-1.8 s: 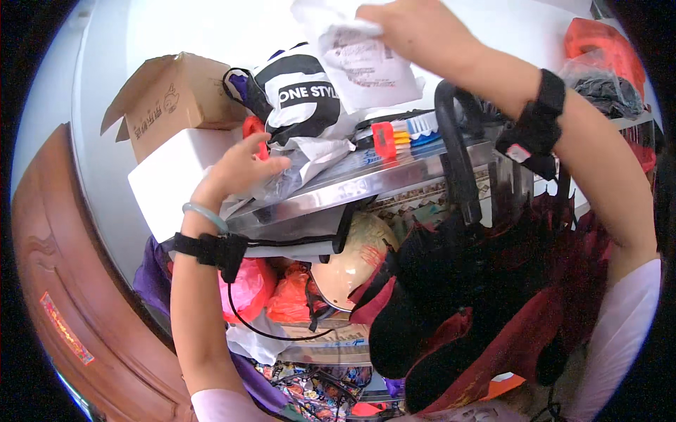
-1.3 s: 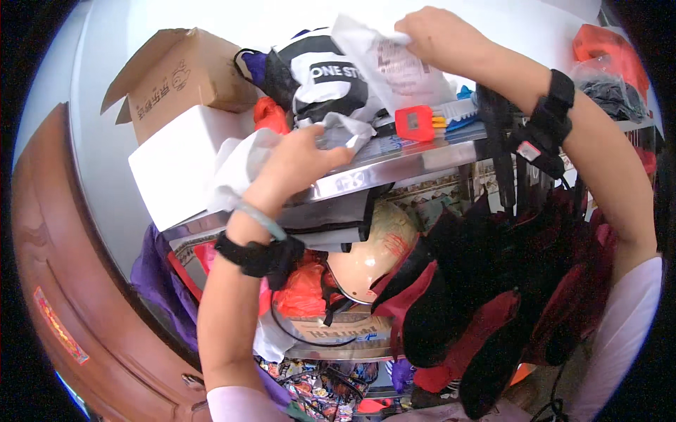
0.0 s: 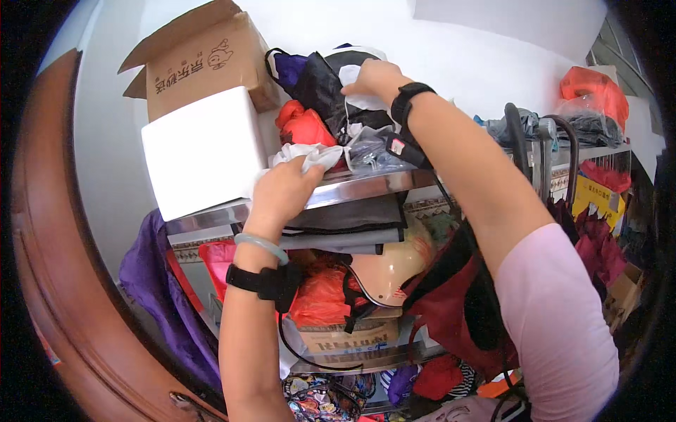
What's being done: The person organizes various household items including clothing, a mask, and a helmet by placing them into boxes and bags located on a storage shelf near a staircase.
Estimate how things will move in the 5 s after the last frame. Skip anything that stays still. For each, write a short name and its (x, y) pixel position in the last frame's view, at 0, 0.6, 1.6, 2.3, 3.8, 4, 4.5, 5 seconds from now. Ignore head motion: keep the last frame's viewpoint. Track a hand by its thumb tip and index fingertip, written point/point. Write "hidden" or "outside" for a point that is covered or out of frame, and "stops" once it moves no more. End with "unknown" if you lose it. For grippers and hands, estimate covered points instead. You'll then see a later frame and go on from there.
black and white tote bag with purple clothing: (330, 87) (336, 84) (321, 13) (272, 54) outside outside (505, 400) (589, 371)
left hand: (320, 168)/(305, 171) (315, 168)/(303, 172) (269, 143)/(257, 127) (213, 154)/(262, 119) unknown
right hand: (347, 97)/(370, 84) (363, 76)/(369, 74) outside (573, 116)/(469, 13) outside outside (520, 417)/(526, 392) (600, 372)/(603, 359)

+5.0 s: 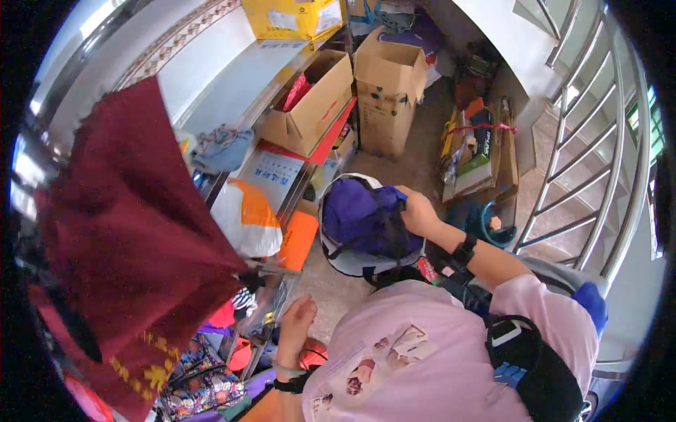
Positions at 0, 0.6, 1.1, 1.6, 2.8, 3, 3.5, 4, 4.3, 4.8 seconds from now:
black and white tote bag with purple clothing: (368, 224) (389, 138) (409, 111) (413, 80) (302, 126) (305, 133) (302, 97) stops
long open cardboard box: (308, 103) (319, 91) (320, 102) (313, 121) (329, 111) (330, 109) (328, 104) (323, 112) (322, 101) (321, 101)
left hand: (312, 306)/(309, 296) (308, 118)/(286, 101) (298, 133)/(295, 131) (331, 160)/(329, 157) (332, 166)/(331, 165) (332, 166)/(333, 164) (317, 158)/(304, 151) (293, 166)/(288, 167) (283, 152)/(274, 146) (285, 168)/(285, 168)
right hand: (397, 213)/(387, 194) (418, 131)/(410, 122) (442, 105)/(434, 98) (448, 72)/(448, 62) (311, 126)/(310, 100) (325, 142)/(321, 120) (341, 110)/(345, 101) (324, 116)/(333, 120) (320, 97)/(328, 98) (371, 153)/(367, 159)

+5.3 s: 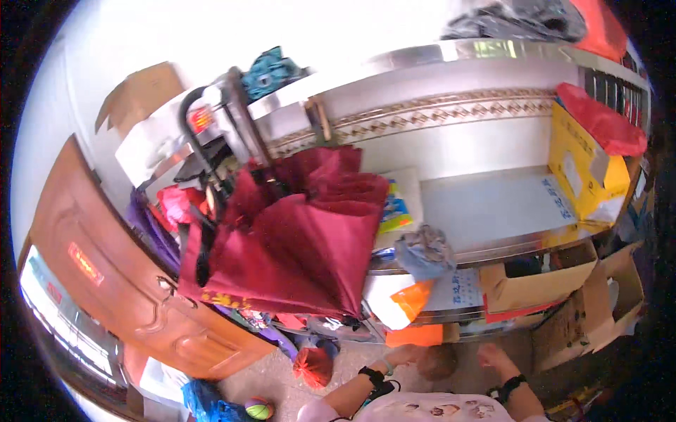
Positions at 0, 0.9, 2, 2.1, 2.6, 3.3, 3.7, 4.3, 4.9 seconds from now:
blue scrub brush: hidden (212, 106) (243, 90) (247, 87) (206, 107) (114, 221) (311, 306) (452, 352) (500, 320)
red and yellow scrub brush: (202, 119) (202, 119) hidden hidden (189, 130) (161, 214) (372, 331) (502, 366) (567, 256)
left hand: (418, 351)/(421, 351) (289, 366)/(292, 364) (236, 102)/(233, 102) (238, 101)/(236, 102) (200, 116)/(205, 106) (123, 234)/(129, 213) (301, 333)/(322, 301) (437, 356)/(448, 356) (493, 330)/(487, 327)
right hand: (480, 351)/(478, 351) (305, 355)/(299, 328) (309, 394)/(322, 363) (313, 395)/(328, 366) (317, 382)/(336, 360) (308, 379)/(311, 357) (347, 388)/(373, 330) (506, 363)/(498, 357) (563, 251)/(567, 251)

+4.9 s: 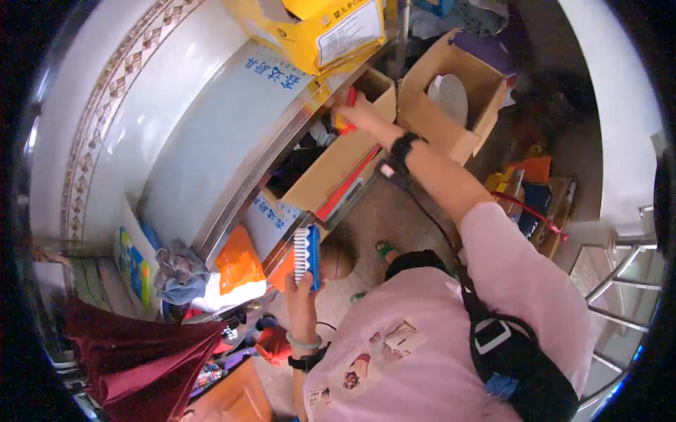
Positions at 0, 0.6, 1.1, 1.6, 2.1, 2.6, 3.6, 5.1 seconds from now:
blue scrub brush: (307, 256) (304, 223) (353, 98) hidden hidden hidden hidden hidden
left hand: (306, 276)/(304, 268) (312, 244)/(295, 236) (311, 271)/(293, 257) (320, 322)/(304, 319) (333, 384)/(327, 383) (333, 416)/(331, 416) (340, 377)/(338, 380) (220, 413)/(220, 408)
right hand: (336, 108)/(345, 101) (328, 175)/(324, 170) (349, 103)/(357, 84) (356, 97)/(350, 89) (352, 211)/(345, 204) (300, 331)/(296, 326) (312, 338)/(312, 336) (222, 413)/(217, 412)

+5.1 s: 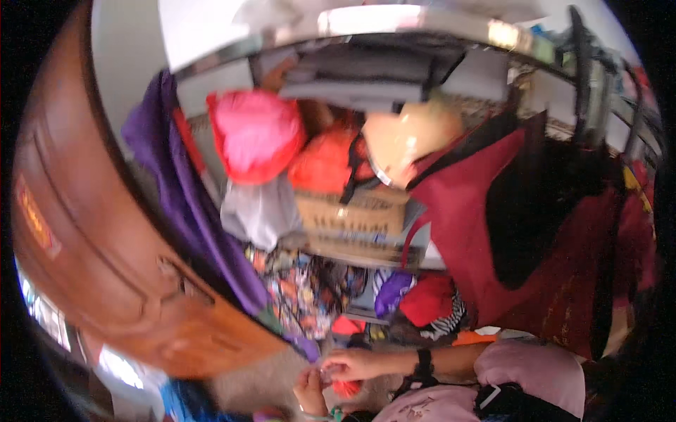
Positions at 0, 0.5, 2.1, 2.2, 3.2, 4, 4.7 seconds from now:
white printed pouch: hidden (503, 12) (503, 12) (503, 12) (487, 22) (489, 13) (490, 12)
left hand: (311, 370)/(316, 366) (270, 294)/(278, 285) (412, 4)/outside (416, 10)/outside (403, 10)/(384, 13) outside/(389, 0) (404, 22)/(385, 12)
right hand: (332, 378)/(323, 368) (278, 305)/(282, 293) (429, 10)/outside (429, 8)/outside outside outside outside

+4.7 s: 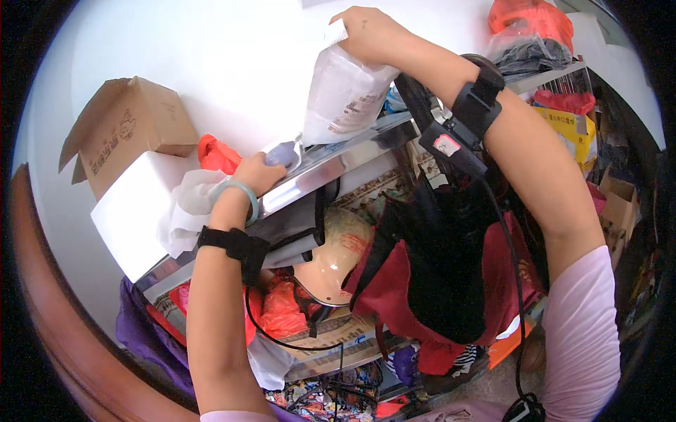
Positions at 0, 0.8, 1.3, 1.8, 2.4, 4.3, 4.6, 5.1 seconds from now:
white printed pouch: (346, 93) (585, 209) (639, 272) (610, 351) (609, 310) (609, 239) (597, 188) (591, 191)
clear plastic packet with grey contents: (282, 156) (229, 90) (464, 263) (602, 320) (598, 285) (593, 257) (579, 288) (585, 292)
left hand: (280, 170)/(263, 162) (179, 140)/(190, 132) (416, 344)/(416, 317) (588, 327)/(589, 312) (597, 261)/(595, 256) (596, 270)/(585, 259) (587, 295)/(575, 293) (591, 298)/(579, 296)

